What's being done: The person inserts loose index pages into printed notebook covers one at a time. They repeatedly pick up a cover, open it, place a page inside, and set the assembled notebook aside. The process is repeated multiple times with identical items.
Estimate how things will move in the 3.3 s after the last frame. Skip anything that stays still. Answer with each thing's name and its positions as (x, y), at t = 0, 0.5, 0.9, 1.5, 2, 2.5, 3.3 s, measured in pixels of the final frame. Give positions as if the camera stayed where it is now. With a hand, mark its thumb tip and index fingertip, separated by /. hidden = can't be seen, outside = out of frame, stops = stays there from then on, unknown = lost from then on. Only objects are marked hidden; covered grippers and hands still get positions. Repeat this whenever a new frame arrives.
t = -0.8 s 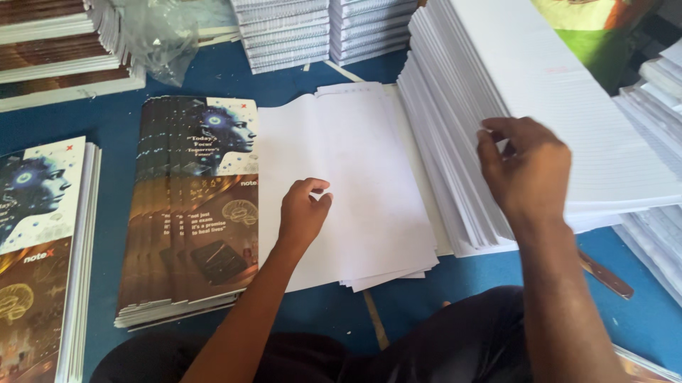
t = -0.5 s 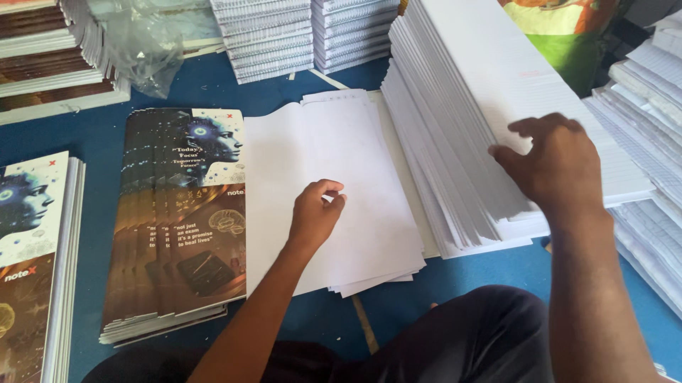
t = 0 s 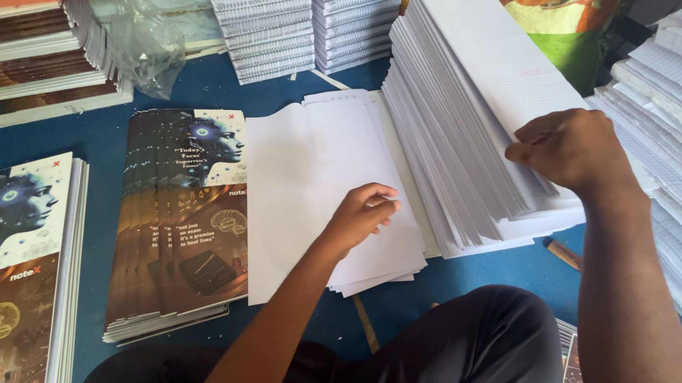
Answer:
folded bundle of white lined pages: (517, 94) (495, 107) (490, 112) (462, 120) (412, 132) (342, 158) (328, 175)
left hand: (395, 204)/(395, 198) (402, 135)/(440, 159) (454, 156)/(462, 156) (407, 179)/(414, 167) (379, 205)/(384, 188) (276, 236)/(245, 223) (255, 257)/(229, 226)
right hand: (515, 153)/(524, 136) (433, 149)/(450, 142) (485, 137)/(521, 135) (484, 140)/(530, 159) (453, 130)/(462, 106) (387, 167)/(384, 144) (368, 180)/(371, 158)

